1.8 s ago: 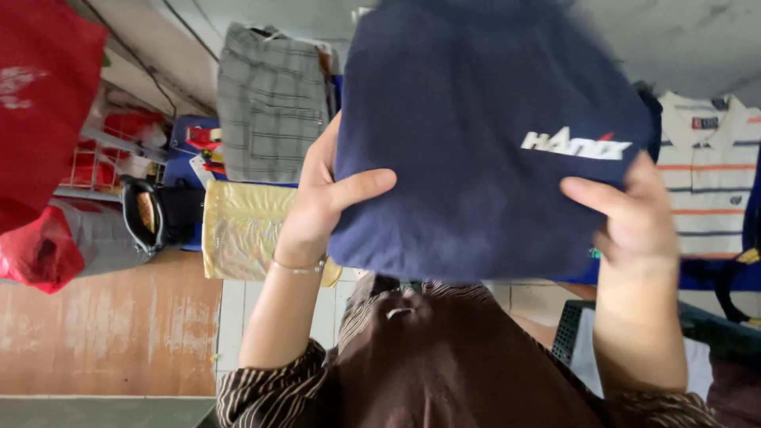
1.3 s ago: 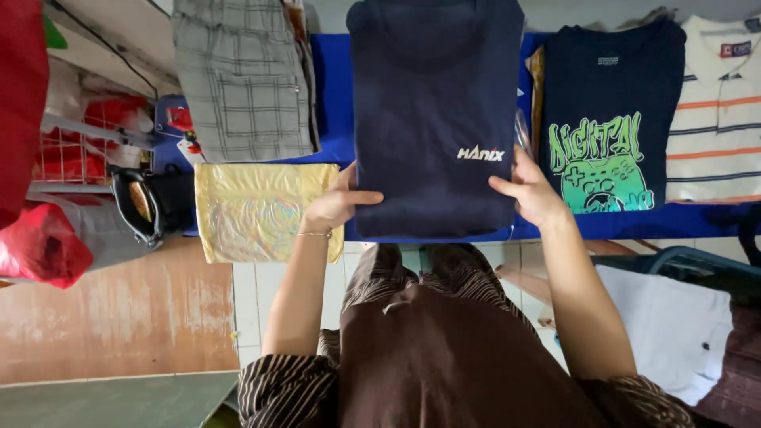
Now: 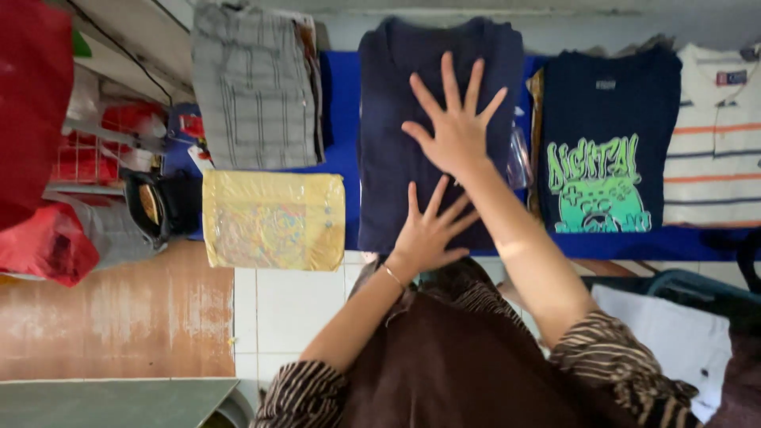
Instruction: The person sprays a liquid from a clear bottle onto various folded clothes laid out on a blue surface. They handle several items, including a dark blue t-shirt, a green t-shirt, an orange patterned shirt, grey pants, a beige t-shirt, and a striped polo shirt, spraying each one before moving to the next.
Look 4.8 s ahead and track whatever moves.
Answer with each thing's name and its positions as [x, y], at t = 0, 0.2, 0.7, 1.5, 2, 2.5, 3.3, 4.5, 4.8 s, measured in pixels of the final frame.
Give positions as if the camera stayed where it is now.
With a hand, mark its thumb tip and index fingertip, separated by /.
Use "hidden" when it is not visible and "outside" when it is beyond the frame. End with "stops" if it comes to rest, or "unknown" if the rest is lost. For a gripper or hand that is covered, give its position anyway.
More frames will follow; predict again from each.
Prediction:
navy HANIX t-shirt: [434, 137] [434, 137] [404, 130] [404, 130] [404, 130] [404, 130] [404, 130] [358, 153] [360, 144]
clear spray bottle with white trigger: [518, 157] [518, 157] [509, 154] [499, 117] [465, 110] [455, 100] [441, 182] [481, 259] [457, 186]
left hand: [468, 253]/[482, 206] [465, 257]/[485, 208] [499, 159]/[502, 100] [352, 48]/[353, 39] [433, 186]/[428, 145] [333, 206]/[310, 197] [326, 235]/[305, 215] [436, 83]/[431, 66] [352, 125]/[358, 95]
right hand: [405, 125]/[413, 78] [412, 128]/[415, 83] [493, 147]/[518, 114] [510, 75]/[492, 67] [457, 76]/[448, 44] [431, 71]/[424, 53] [405, 180]/[412, 164] [455, 240]/[456, 223] [438, 164]/[433, 156]

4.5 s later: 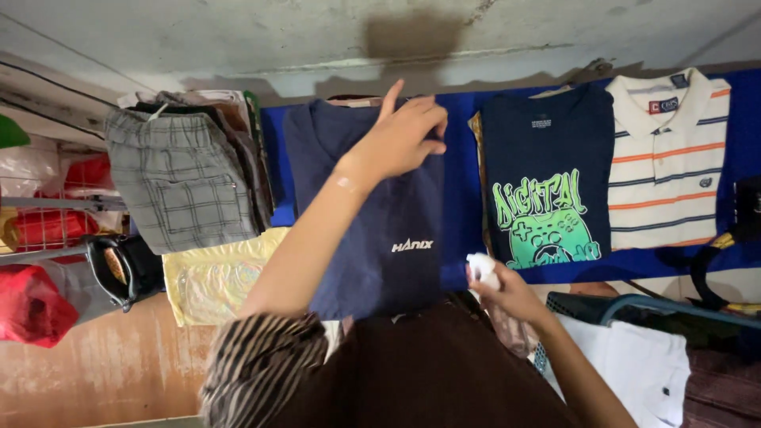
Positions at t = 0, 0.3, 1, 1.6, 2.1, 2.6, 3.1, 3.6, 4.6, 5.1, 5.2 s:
navy HANIX t-shirt: [371, 212] [370, 216] [364, 198] [377, 203] [363, 192] [363, 192] [363, 192] [363, 192] [363, 192] hidden hidden
clear spray bottle with white trigger: [499, 303] [467, 239] [398, 261] [351, 274] [384, 268] [559, 295] [597, 291] [624, 278] [689, 273] [476, 273] [459, 270]
navy t-shirt with green game controller print: [547, 178] [547, 178] [547, 178] [547, 178] [547, 178] [547, 178] [547, 178] [547, 174] [567, 228] [362, 186] [366, 197]
left hand: [440, 149]/[433, 135] [360, 215]/[364, 191] [310, 93]/[291, 75] [418, 157]/[405, 135] [303, 101]/[292, 69] [490, 203]/[484, 176] [496, 261]/[473, 248] [514, 242]/[516, 225] [524, 239]/[517, 185] [325, 244]/[323, 200] [324, 243]/[320, 201]
right hand: [472, 284]/[473, 266] [448, 217]/[444, 207] [376, 279]/[378, 260] [326, 297]/[300, 256] [363, 293]/[356, 248] [541, 265]/[557, 248] [601, 253]/[597, 246] [634, 237]/[617, 230] [707, 245]/[646, 199] [477, 247]/[465, 230] [462, 251]/[447, 228]

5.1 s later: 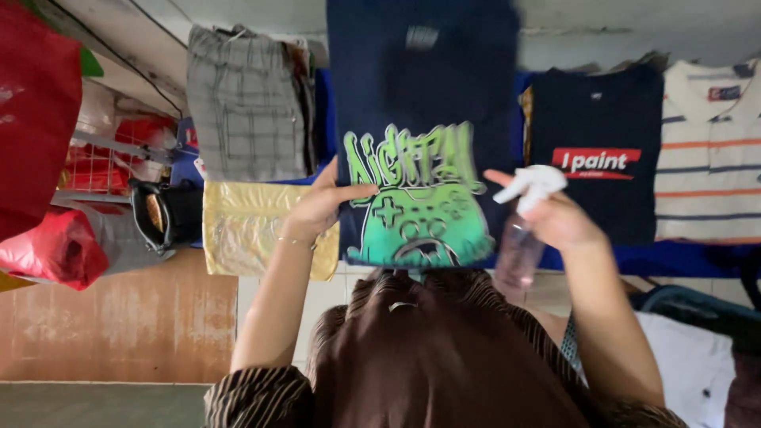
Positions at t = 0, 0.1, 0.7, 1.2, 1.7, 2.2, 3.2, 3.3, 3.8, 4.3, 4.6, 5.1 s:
clear spray bottle with white trigger: [523, 235] [500, 235] [510, 254] [506, 257] [515, 264] [512, 260] [517, 179] [520, 198] [551, 245] [513, 140] [502, 188] [437, 203]
navy t-shirt with green game controller print: [422, 133] [419, 150] [416, 155] [410, 156] [428, 161] [426, 146] [426, 146] [419, 143] [437, 146] [412, 152] [416, 146] [428, 151]
left hand: [375, 194]/[374, 152] [370, 197]/[366, 157] [378, 231]/[361, 160] [372, 233]/[359, 162] [380, 247]/[360, 171] [376, 96]/[365, 75] [499, 67]/[496, 35] [493, 82]/[494, 53] [444, 127]/[432, 107] [462, 67]/[472, 25] [374, 35]/outside [444, 81]/[420, 80]
right hand: [526, 210]/[516, 191] [506, 216]/[491, 193] [513, 231]/[503, 213] [508, 234]/[499, 210] [519, 240]/[510, 214] [529, 221]/[531, 197] [492, 163]/[501, 137] [495, 177]/[506, 169] [512, 235]/[508, 211] [487, 108]/[493, 106] [463, 191]/[467, 170] [394, 220]/[395, 182]

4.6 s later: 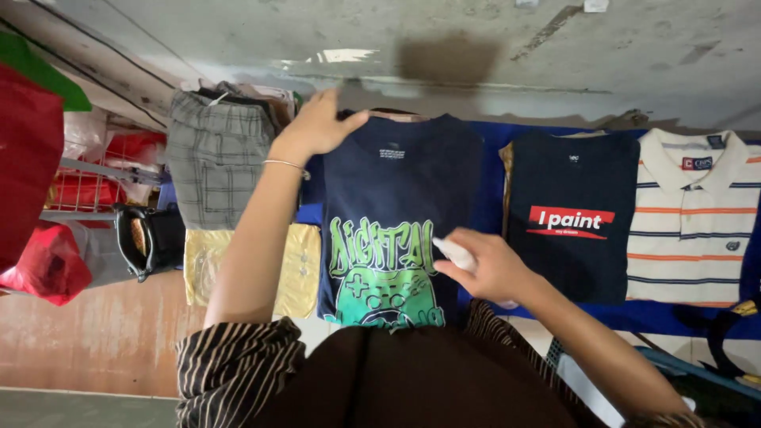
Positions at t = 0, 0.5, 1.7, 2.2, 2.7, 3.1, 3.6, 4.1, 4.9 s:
clear spray bottle with white trigger: [476, 269] [408, 285] [549, 311] [565, 345] [605, 372] [633, 359] [577, 314] [514, 263] [508, 336]
dark "I paint" t-shirt: [571, 218] [571, 218] [571, 218] [571, 218] [590, 231] [613, 245] [704, 363] [426, 229] [428, 248]
left hand: [365, 112]/[337, 76] [423, 165]/[401, 162] [473, 214]/[477, 188] [514, 280]/[499, 292] [557, 214]/[549, 205] [623, 235]/[624, 227] [694, 426]/outside [375, 172]/[386, 159] [363, 304]/[363, 245]
right hand: [438, 268]/[443, 247] [365, 297]/[368, 260] [566, 289]/[571, 277] [585, 313]/[572, 301] [621, 338]/[600, 314] [641, 330]/[641, 307] [715, 311]/[665, 312] [520, 248]/[512, 204] [498, 318]/[483, 290]

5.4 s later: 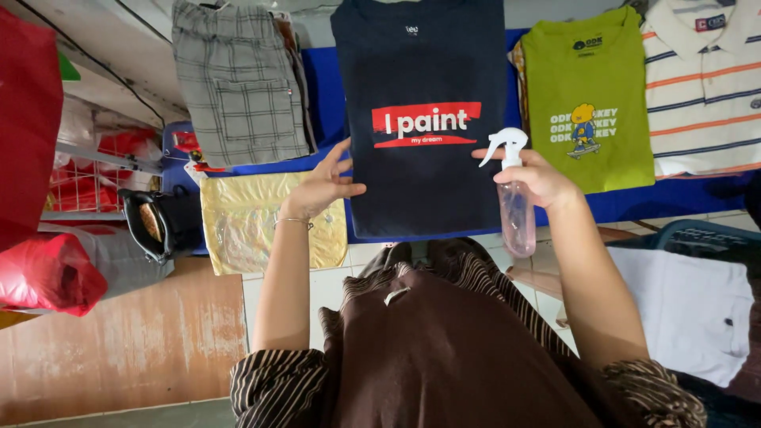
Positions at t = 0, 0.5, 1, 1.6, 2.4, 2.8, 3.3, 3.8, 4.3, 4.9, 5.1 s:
clear spray bottle with white trigger: [515, 199] [552, 207] [457, 146] [492, 162] [514, 196] [461, 155] [484, 163] [458, 122] [385, 164] [463, 142] [476, 195]
dark "I paint" t-shirt: [424, 119] [427, 123] [427, 123] [427, 123] [381, 114] [381, 110] [375, 94] [375, 94] [390, 112] [379, 120] [379, 120]
left hand: [362, 192]/[356, 137] [374, 223]/[348, 158] [390, 217]/[368, 169] [409, 47]/outside [428, 43]/[418, 20] [339, 124]/[323, 93] outside [302, 24]/[281, 17] [473, 40]/[443, 29] [328, 26]/outside [420, 40]/outside
right hand: [498, 182]/[478, 158] [534, 180]/[531, 155] [403, 127]/[415, 96] [459, 154]/[464, 137] [479, 188]/[481, 176] [428, 141]/[424, 122] [450, 164]/[448, 131] [414, 109]/[430, 81] [336, 172]/[355, 127] [428, 126]/[444, 97] [438, 188]/[449, 169]

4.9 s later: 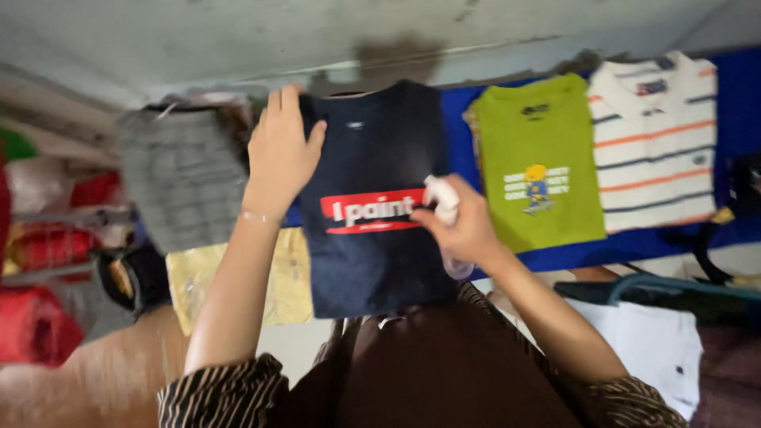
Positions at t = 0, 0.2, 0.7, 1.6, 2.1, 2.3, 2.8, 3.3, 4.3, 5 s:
clear spray bottle with white trigger: [449, 228] [470, 266] [573, 289] [624, 291] [675, 252] [644, 263] [510, 214] [506, 221] [517, 256] [510, 254]
lime green cartoon t-shirt: [537, 164] [537, 164] [537, 164] [560, 168] [744, 145] [633, 162] [407, 191] [410, 181] [409, 168] [411, 164]
left hand: [323, 126]/[300, 92] [406, 135]/[394, 104] [519, 249]/[508, 245] [544, 134]/[536, 126] [727, 167]/outside [632, 175]/[658, 104] [345, 170]/[344, 152] [359, 184]/[339, 137] [396, 220]/[341, 179] [378, 233]/[357, 181]
right hand: [416, 214]/[430, 187] [432, 259]/[443, 241] [564, 262]/[567, 244] [606, 290]/[579, 259] [697, 232]/[706, 158] [674, 246]/[671, 186] [500, 198]/[481, 152] [494, 206]/[476, 156] [497, 239]/[482, 203] [494, 241]/[480, 200]

